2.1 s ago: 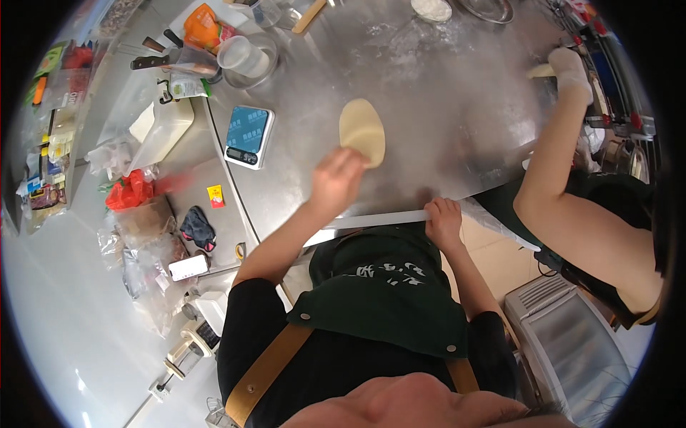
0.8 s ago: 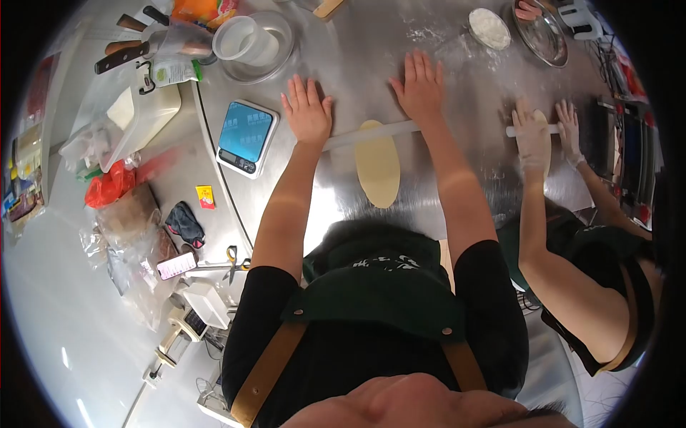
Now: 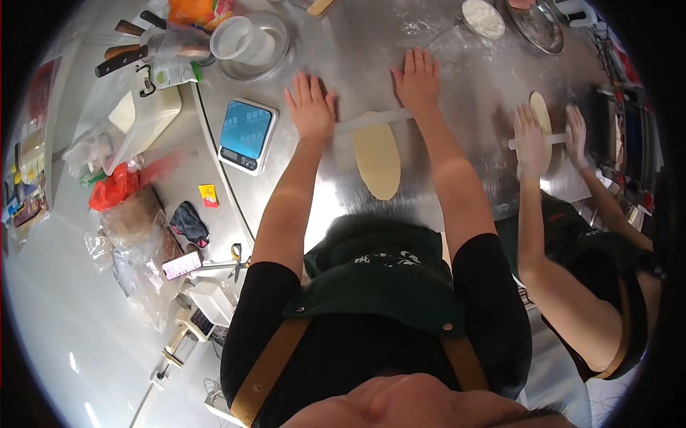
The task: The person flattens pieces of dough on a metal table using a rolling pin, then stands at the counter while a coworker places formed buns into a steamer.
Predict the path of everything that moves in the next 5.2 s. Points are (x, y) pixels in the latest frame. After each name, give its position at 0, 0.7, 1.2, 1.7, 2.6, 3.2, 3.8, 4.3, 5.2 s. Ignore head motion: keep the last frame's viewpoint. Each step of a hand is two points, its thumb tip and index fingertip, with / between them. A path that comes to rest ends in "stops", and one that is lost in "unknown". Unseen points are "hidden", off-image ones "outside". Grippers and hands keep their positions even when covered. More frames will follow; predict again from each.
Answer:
oval piece of pale dough: (376, 156) (376, 156) (376, 156) (376, 156) (376, 156) (376, 156) (376, 156) (377, 158) (397, 217)
translucent white rolling pin: (371, 120) (380, 131) (372, 117) (371, 139) (376, 163) (377, 178) (385, 208) (381, 247) (393, 252)
left hand: (332, 94)/(313, 76) (371, 152)/(363, 119) (357, 108)/(341, 83) (343, 123)/(324, 101) (345, 149)/(327, 127) (346, 158)/(328, 136) (356, 228)/(347, 206) (355, 133)/(348, 118) (396, 226)/(391, 224)
right hand: (394, 69)/(409, 51) (402, 97)/(417, 79) (395, 73)/(408, 57) (399, 114)/(412, 89) (408, 139)/(424, 116) (410, 158)/(422, 133) (421, 212)/(425, 194) (427, 244)/(426, 236) (435, 263)/(436, 256)

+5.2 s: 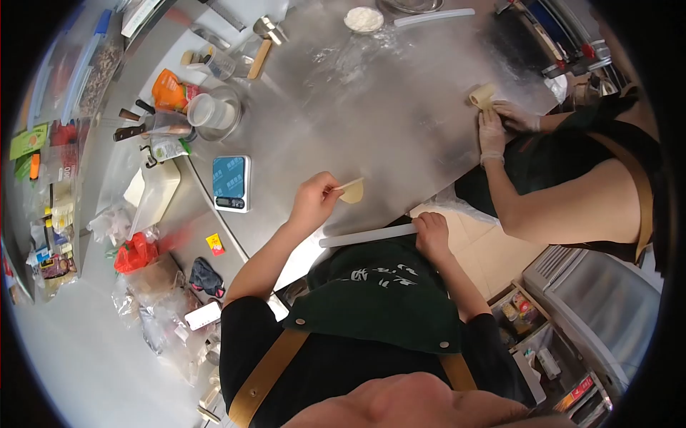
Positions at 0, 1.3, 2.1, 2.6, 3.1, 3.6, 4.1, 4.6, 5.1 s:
oval piece of pale dough: (350, 190) (384, 89) stops
translucent white rolling pin: (374, 234) (369, 232) (346, 238) (349, 229) (350, 225) (324, 190) (269, 129) (236, 118) (163, 109)
left hand: (341, 188)/(336, 188) (320, 222)/(313, 212) (301, 248)/(293, 242) (322, 246)/(312, 233) (324, 246)/(317, 233) (304, 230)/(295, 222) (272, 166)/(267, 163) (257, 127)/(249, 127) (166, 89)/(159, 90)
right hand: (420, 230)/(416, 222) (418, 226)/(411, 217) (383, 226)/(375, 220) (389, 224)/(380, 216) (390, 215)/(379, 208) (371, 206)/(368, 185) (393, 226)/(395, 210) (399, 233)/(403, 219) (373, 225)/(392, 190)

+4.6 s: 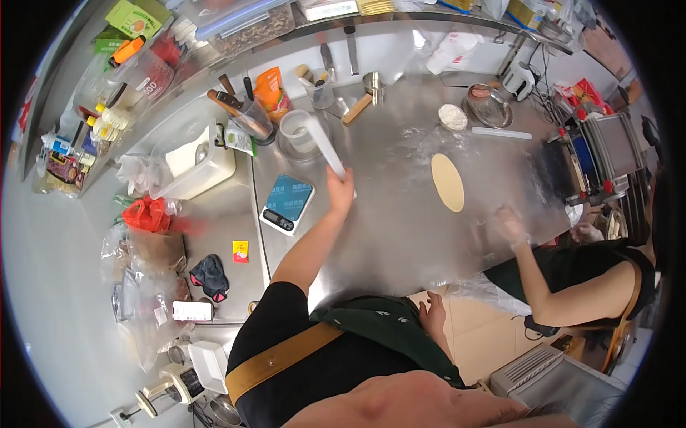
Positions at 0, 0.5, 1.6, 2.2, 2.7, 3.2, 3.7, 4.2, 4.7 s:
translucent white rolling pin: (327, 150) (269, 102) (295, 73) (307, 72) (312, 75) stops
left hand: (349, 169)/(340, 165) (291, 88)/(282, 83) (304, 61)/(294, 64) (321, 74)/(311, 72) (295, 72)/(275, 65) (277, 209)/(256, 197) (306, 247)/(288, 242) (320, 353)/(314, 356) (304, 390)/(301, 392)
right hand: (422, 303)/(429, 293) (399, 291)/(426, 266) unknown

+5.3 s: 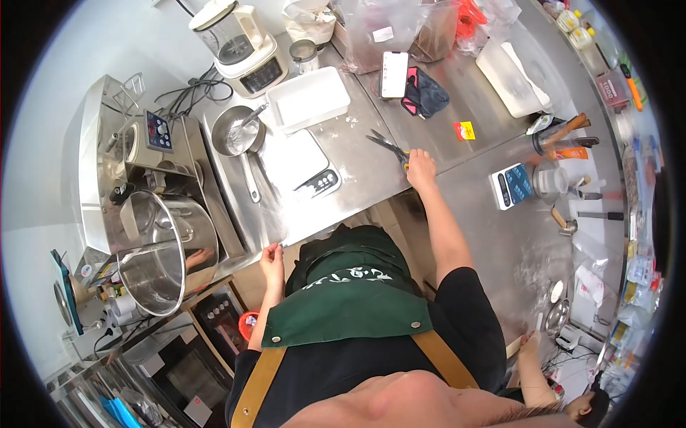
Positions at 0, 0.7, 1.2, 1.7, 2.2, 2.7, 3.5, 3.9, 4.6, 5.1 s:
yellow-handled scissors: (398, 152) (478, 157) (481, 147) stops
small steel saucepan: (238, 132) (239, 131) (224, 128) (223, 127) (223, 127) (223, 127) hidden hidden hidden hidden
silver kitchen scale: (305, 166) (305, 166) (305, 166) (305, 166) (306, 166) (325, 158) hidden hidden hidden hidden
left hand: (279, 246)/(276, 244) (250, 174)/(245, 180) (225, 167)/(229, 176) (268, 196)/(258, 194) (289, 182)/(284, 179) (288, 193)/(277, 185) (470, 212)/(480, 200) (470, 215)/(480, 204) unknown
right hand: (413, 165)/(413, 157) (473, 165)/(483, 163) (479, 156)/(487, 155) (445, 128)/(452, 119) (321, 172)/(327, 152) (396, 168)/(412, 150) (466, 339)/(453, 339) (475, 334)/(462, 337) stops

